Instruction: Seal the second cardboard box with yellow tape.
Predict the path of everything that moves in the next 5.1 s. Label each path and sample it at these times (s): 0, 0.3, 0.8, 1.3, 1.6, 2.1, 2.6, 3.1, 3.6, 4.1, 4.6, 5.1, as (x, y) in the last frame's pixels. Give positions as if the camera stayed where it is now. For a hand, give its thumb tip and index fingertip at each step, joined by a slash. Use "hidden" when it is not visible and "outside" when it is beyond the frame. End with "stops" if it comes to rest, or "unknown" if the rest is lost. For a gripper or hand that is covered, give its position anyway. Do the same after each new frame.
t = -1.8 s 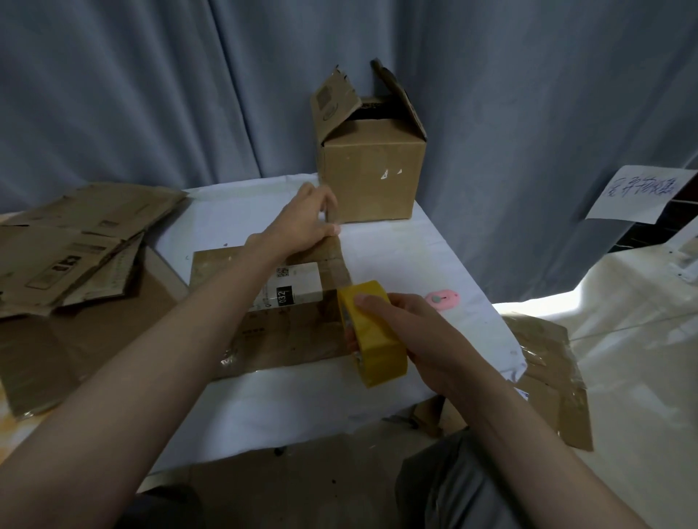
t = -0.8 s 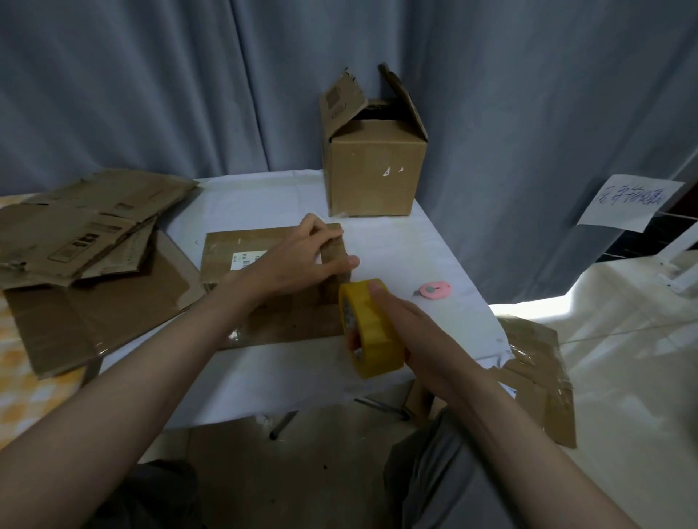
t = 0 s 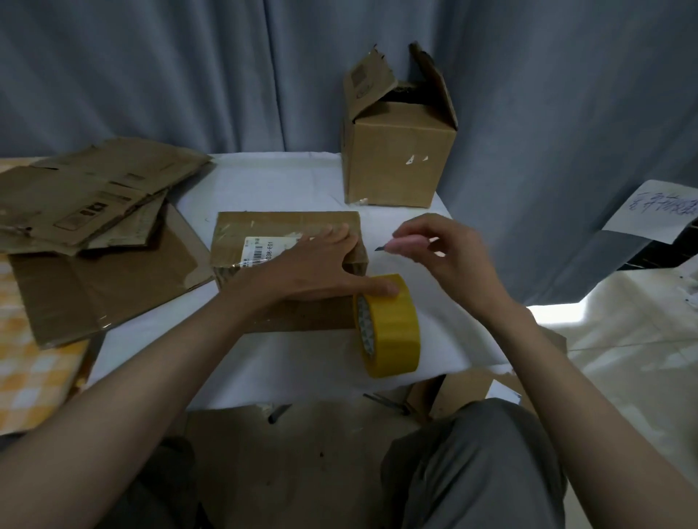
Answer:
yellow tape roll: (386, 325) (387, 325) (387, 326) (387, 326) (386, 327) (418, 321) (422, 291) (424, 283) (426, 272) (429, 238) (429, 245) (429, 245)
small pink box cutter: (407, 247) (395, 256) (416, 258) (426, 315) stops
left hand: (390, 288)/(354, 234) (386, 288)/(357, 230) (387, 289)/(357, 229) (386, 288)/(358, 231) (385, 287)/(358, 230) (373, 255)/(352, 245) (402, 217)/(397, 221) (423, 223)/(420, 231) (408, 207)/(406, 210) (368, 239)/(366, 232) (369, 268)/(354, 253) (373, 264)/(357, 252)
right hand: (396, 242)/(397, 239) (383, 258)/(377, 253) (405, 261)/(398, 260) (378, 257)/(384, 281) (372, 270)/(376, 277) (419, 263)/(415, 264) (434, 240)/(423, 238) (427, 253)/(444, 209) (429, 239)/(436, 231) (418, 252)/(420, 219) (393, 258)/(404, 258) (369, 261)/(378, 258)

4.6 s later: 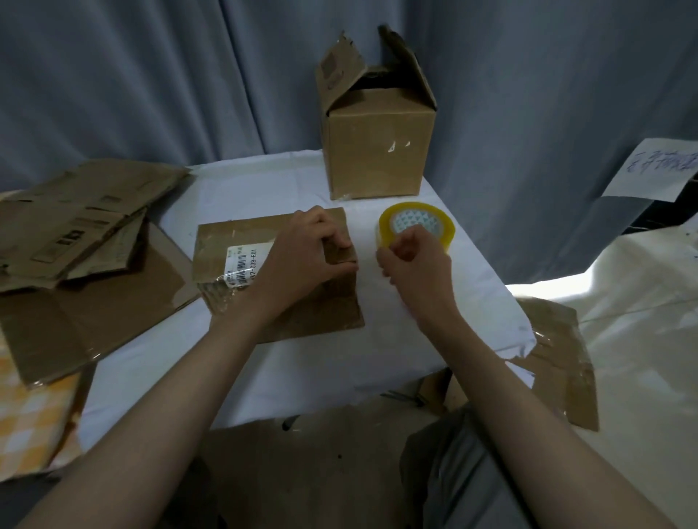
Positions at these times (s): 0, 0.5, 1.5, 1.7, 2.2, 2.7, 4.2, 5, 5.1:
small cardboard box with white label: (277, 275) (278, 274) (285, 283) (285, 283) (285, 282) (282, 264) (305, 278) stops
yellow tape roll: (416, 231) (416, 231) (416, 231) (416, 231) (416, 231) (416, 231) (409, 234) (407, 245) (412, 251)
left hand: (359, 266)/(342, 251) (362, 261)/(345, 251) (347, 208)/(349, 210) (350, 204)/(350, 208) (354, 243)/(356, 241) (342, 199)/(344, 185) (345, 328)/(340, 240) (372, 198)/(382, 191) (372, 207)/(373, 198)
right hand: (383, 253)/(395, 251) (358, 258)/(368, 254) (353, 249)/(351, 256) (345, 249)/(352, 256) (341, 251)/(350, 258) (347, 222)/(346, 221) (425, 259)/(416, 236) (425, 266)/(412, 234) (426, 269)/(412, 240)

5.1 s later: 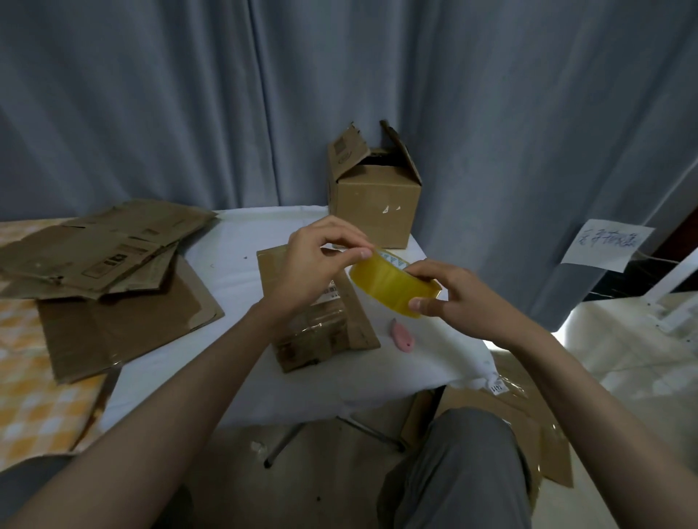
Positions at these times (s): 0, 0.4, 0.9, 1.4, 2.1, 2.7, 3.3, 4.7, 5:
yellow tape roll: (394, 281) (403, 296) (407, 301) (397, 317) (389, 324) (389, 317) (395, 296) (386, 281) (387, 276)
small pink box cutter: (402, 336) (402, 336) (402, 336) (402, 336) (402, 336) (402, 336) (402, 336) (409, 310) (381, 301)
left hand: (367, 251)/(369, 245) (348, 245)/(354, 247) (322, 271)/(322, 278) (260, 326)/(259, 338) (274, 336)/(264, 357) (355, 335)/(343, 293) (362, 331)/(341, 289) (366, 281)/(343, 280) (368, 280)/(343, 279)
right hand: (405, 301)/(396, 278) (408, 280)/(407, 288) (400, 249)/(393, 258) (347, 299)/(383, 291) (343, 311)/(378, 305) (371, 284)/(394, 300) (364, 276)/(386, 276) (396, 303)/(405, 304) (372, 296)/(375, 289)

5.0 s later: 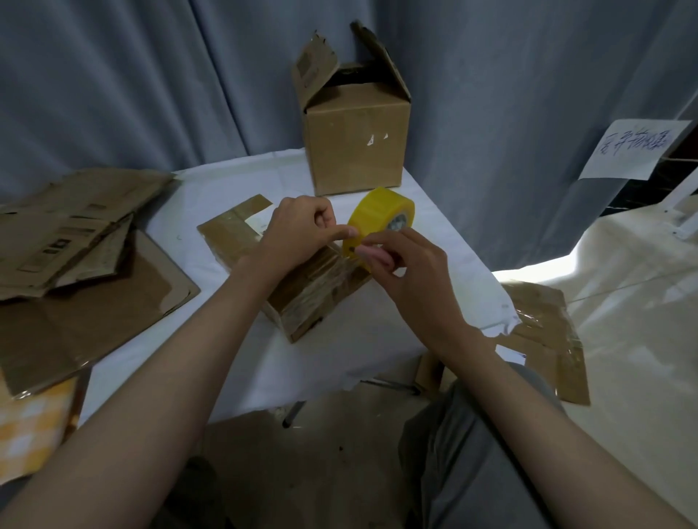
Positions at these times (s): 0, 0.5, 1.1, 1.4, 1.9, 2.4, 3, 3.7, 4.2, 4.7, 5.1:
yellow tape roll: (380, 224) (382, 230) (381, 239) (379, 240) (399, 239) (409, 231) (404, 242) (400, 249) (409, 233) (394, 223) (403, 224)
small pink box cutter: (375, 255) (412, 264) (427, 268) stops
left hand: (358, 230)/(328, 233) (361, 228)/(328, 231) (353, 239)/(328, 235) (335, 245)/(327, 239) (361, 242)/(338, 233) (352, 246)/(340, 237) (406, 224)/(389, 191) (384, 214)/(386, 220) (381, 176)/(382, 182) (326, 229)/(318, 234) (326, 285)/(320, 252)
right hand: (364, 251)/(366, 241) (401, 259)/(402, 258) (345, 223)/(340, 227) (332, 240)/(340, 235) (358, 232)/(351, 239) (383, 229)/(371, 230) (417, 222)/(421, 200) (399, 242)/(418, 211) (408, 209)/(418, 203) (396, 239)/(386, 206) (343, 226)/(353, 234)

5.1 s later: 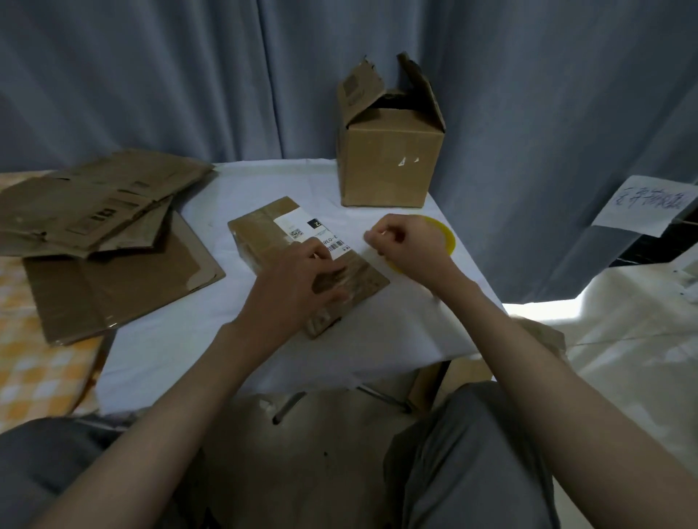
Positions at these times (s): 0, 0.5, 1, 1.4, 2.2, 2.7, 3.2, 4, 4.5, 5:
small cardboard box with white label: (305, 262) (302, 255) (302, 255) (300, 251) (301, 249) (302, 248) (303, 245) (291, 176) (301, 251) (293, 268)
left hand: (347, 287)/(345, 256) (277, 268)/(258, 276) (277, 290)/(258, 292) (273, 288)/(260, 275) (290, 271)/(271, 276) (283, 290)/(281, 263) (306, 244)/(298, 255) (213, 150)/(197, 182) (203, 265)/(209, 254) (246, 251)/(246, 261)
right hand: (369, 236)/(376, 244) (339, 263)/(346, 263) (337, 267)/(342, 259) (335, 278)/(335, 262) (325, 270)/(337, 266) (338, 276)/(342, 269) (316, 259)/(348, 256) (343, 204)/(354, 207) (363, 257)/(367, 242) (306, 254)/(323, 226)

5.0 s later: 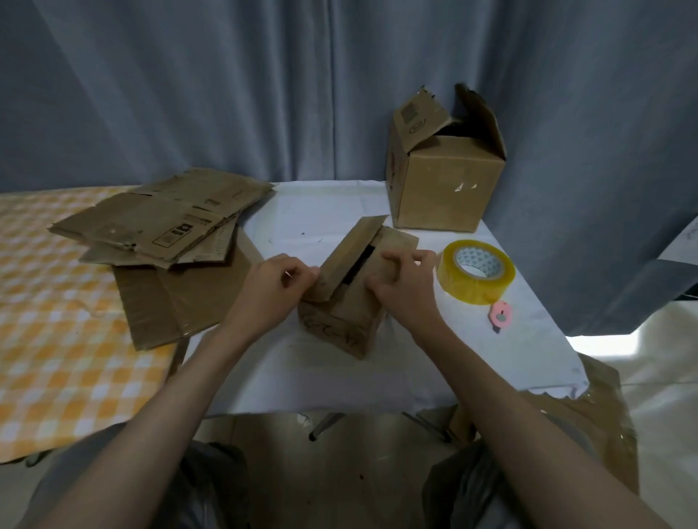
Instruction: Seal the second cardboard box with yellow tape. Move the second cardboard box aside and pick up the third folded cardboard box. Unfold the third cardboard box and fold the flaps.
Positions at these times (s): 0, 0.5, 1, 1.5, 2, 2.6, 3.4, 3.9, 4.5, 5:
small cardboard box with white label: (354, 288) (342, 255) (362, 196) (358, 191) (355, 189) (355, 189) (355, 189) hidden hidden hidden
brown cardboard box with black print: (169, 213) (169, 213) (169, 213) (169, 213) (164, 215) (166, 215) (208, 174) (317, 197) (340, 257) (321, 255)
left hand: (317, 270)/(314, 279) (331, 288)/(315, 258) (349, 203)/(343, 194) (257, 202)/(247, 189) (194, 249)/(157, 235) (168, 217)/(163, 229) outside/(12, 74) (127, 68)/(145, 125) (307, 172)/(294, 143) (291, 144)/(276, 143)
right hand: (371, 275)/(387, 249) (353, 288)/(370, 242) (379, 209)/(379, 197) (317, 186)/(317, 171) (224, 239)/(217, 231) (223, 234)/(226, 210) (301, 172)/(318, 196) (426, 158)/(435, 161) (393, 179)/(409, 179) (348, 197)/(410, 229)

